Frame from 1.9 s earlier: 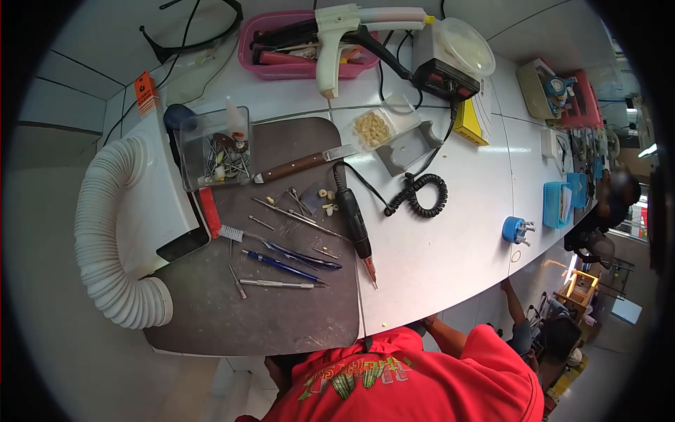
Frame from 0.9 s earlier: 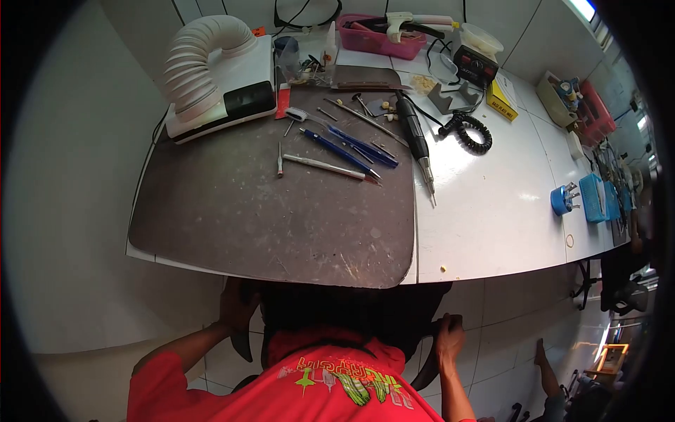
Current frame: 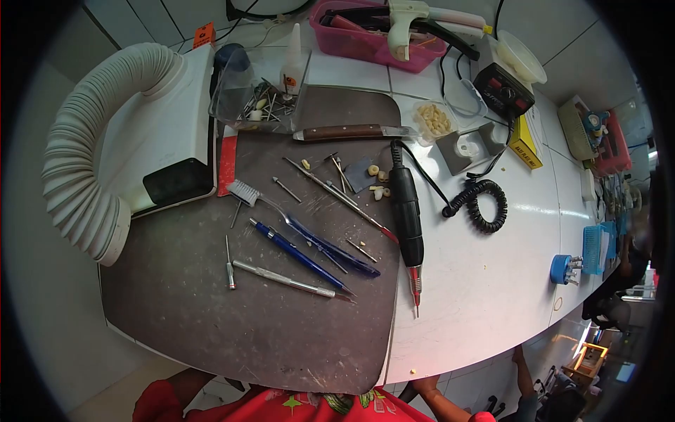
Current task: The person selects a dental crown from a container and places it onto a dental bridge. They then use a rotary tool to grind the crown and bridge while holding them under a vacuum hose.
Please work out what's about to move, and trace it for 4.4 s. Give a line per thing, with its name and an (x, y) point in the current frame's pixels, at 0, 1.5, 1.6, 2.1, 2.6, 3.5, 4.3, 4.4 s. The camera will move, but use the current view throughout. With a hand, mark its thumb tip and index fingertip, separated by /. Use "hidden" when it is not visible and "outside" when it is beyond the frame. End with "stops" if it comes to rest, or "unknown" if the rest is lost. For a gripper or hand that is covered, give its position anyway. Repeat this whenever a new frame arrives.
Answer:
black rotary tool handpiece: (407, 219) (412, 209) (439, 232) (558, 403) (585, 404) (512, 413) (431, 302) (407, 300)
left hand: (250, 331)/(258, 318) (329, 350)/(351, 364) (341, 346)/(374, 363) (430, 376)/(485, 380) (390, 406)/(416, 367) outside (315, 326)/(317, 310) (284, 311)/(284, 304)
right hand: (407, 365)/(411, 358) (400, 236)/(429, 206) (432, 258)/(450, 221) outside/(577, 396) unknown

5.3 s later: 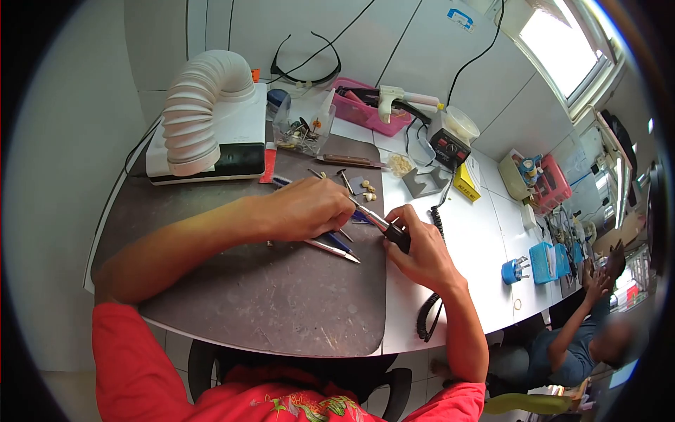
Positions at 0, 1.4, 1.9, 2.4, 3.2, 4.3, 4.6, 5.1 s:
black rotary tool handpiece: (392, 232) (393, 239) (393, 239) (393, 240) (423, 232) (536, 196) (440, 246) (393, 261)
left hand: (335, 225)/(331, 222) (344, 214)/(346, 205) (342, 217)/(345, 208) (342, 217)/(346, 209) (391, 270)/(390, 248) (404, 340)/(392, 328) (356, 335)/(352, 325) (356, 328)/(350, 320)
right hand: (392, 246)/(393, 220) (389, 248)/(387, 223) (389, 248)/(387, 223) (389, 248)/(387, 224) (414, 239)/(416, 213) (535, 212)/(537, 186) (438, 258)/(438, 231) (429, 175)/(438, 161)

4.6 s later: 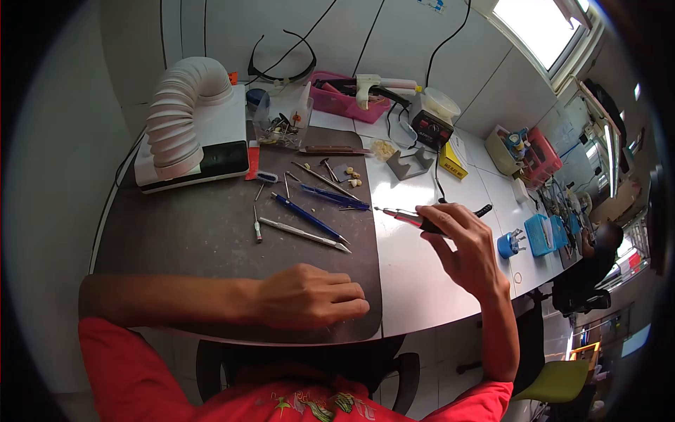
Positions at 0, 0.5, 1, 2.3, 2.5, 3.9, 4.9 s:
black rotary tool handpiece: (428, 223) (383, 243) (383, 243) (383, 243) (381, 239) (391, 201) (391, 201)
small clear hinged box of dental crowns: (382, 151) (382, 151) (389, 149) (339, 277) (339, 277) (335, 268) (332, 262)
blue mechanical pencil: (308, 217) (308, 217) (308, 217) (319, 227) (316, 225) (295, 206) (295, 206)
silver craft knife: (303, 234) (303, 234) (303, 234) (318, 234) (318, 233) (291, 212) (291, 212)
left hand: (352, 319)/(347, 309) (352, 312)/(344, 304) (345, 309)/(350, 300) (296, 230)/(314, 217) (296, 227)/(313, 217) (313, 289)/(331, 245) (313, 282)/(335, 232)
right hand: (427, 234)/(423, 207) (411, 155)/(419, 140) (400, 138)/(401, 138) (368, 243)/(380, 223) (384, 249)/(386, 227) (366, 242)/(362, 235) (354, 270)/(351, 257)

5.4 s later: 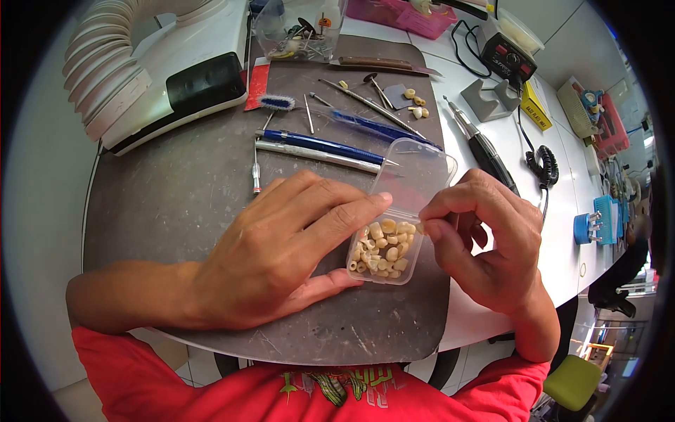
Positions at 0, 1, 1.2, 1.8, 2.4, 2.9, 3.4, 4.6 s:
ivory dental crown: hidden hidden (391, 253) (419, 227) (419, 228) (428, 220) (436, 221) hidden
left hand: (347, 278)/(389, 201) (347, 281)/(388, 198) (348, 282)/(389, 199) (350, 283)/(390, 196) (350, 284)/(390, 193) (348, 283)/(388, 187) stops
right hand: (437, 223)/(433, 213) (424, 247)/(410, 234) (417, 263)/(406, 249) (429, 235)/(419, 219) (424, 239)/(410, 216) (442, 215)/(411, 209) (445, 199)/(420, 218) (412, 261)/(390, 238)

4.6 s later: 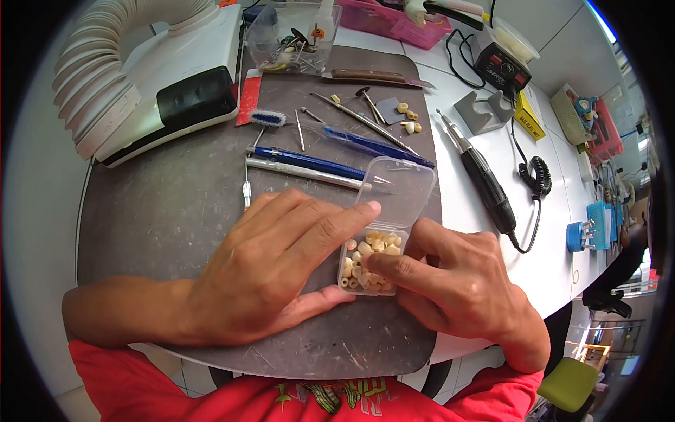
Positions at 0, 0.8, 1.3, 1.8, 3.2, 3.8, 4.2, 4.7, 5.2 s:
small clear hinged box of dental crowns: (372, 261) (374, 266) (369, 268) (372, 266) (372, 267) (367, 275) (370, 271) (375, 244) (375, 244)
ivory dental crown: hidden hidden hidden hidden hidden hidden hidden (379, 260) (366, 271)
left hand: (336, 295)/(375, 209) (340, 299)/(377, 212) (345, 297)/(391, 207) (343, 299)/(383, 211) (349, 297)/(389, 207) (345, 299)/(388, 209) (346, 299)/(387, 209) (351, 290)/(366, 223) (356, 283)/(351, 267)
right hand: (403, 279)/(380, 259) (402, 256)/(398, 243) (398, 291)/(380, 282) (407, 297)/(402, 286) (399, 272)/(387, 247) (393, 267)/(388, 254) (384, 262)/(385, 247) (388, 266)/(386, 251) (371, 272)/(367, 252)

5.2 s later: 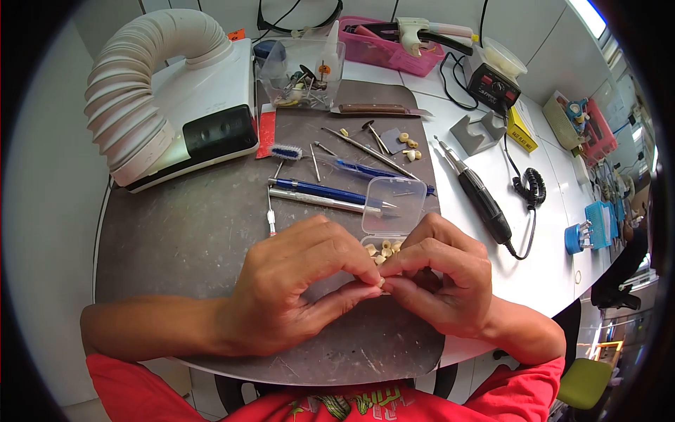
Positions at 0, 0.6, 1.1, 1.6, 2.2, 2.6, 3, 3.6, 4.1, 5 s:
ivory dental crown: (380, 282) (386, 278) (367, 280) (364, 281) (372, 261) (369, 262) (374, 267) (379, 251) (386, 264) (375, 253)
left hand: (371, 292)/(368, 278) (369, 295)/(375, 277) (359, 288)/(360, 272) (361, 291)/(361, 272) (366, 270)/(367, 255) (369, 274)/(370, 257) (360, 267)/(343, 256) (370, 243)/(369, 240) (378, 282)/(386, 253) (367, 259)/(372, 243)
right hand: (384, 283)/(380, 265) (382, 282)/(396, 260) (434, 223)/(441, 221) (441, 225)/(438, 219) (400, 271)/(388, 255) (404, 259)/(413, 235) (392, 281)/(419, 270) (411, 239)/(424, 229) (388, 269)/(398, 266) (436, 223)/(424, 220)

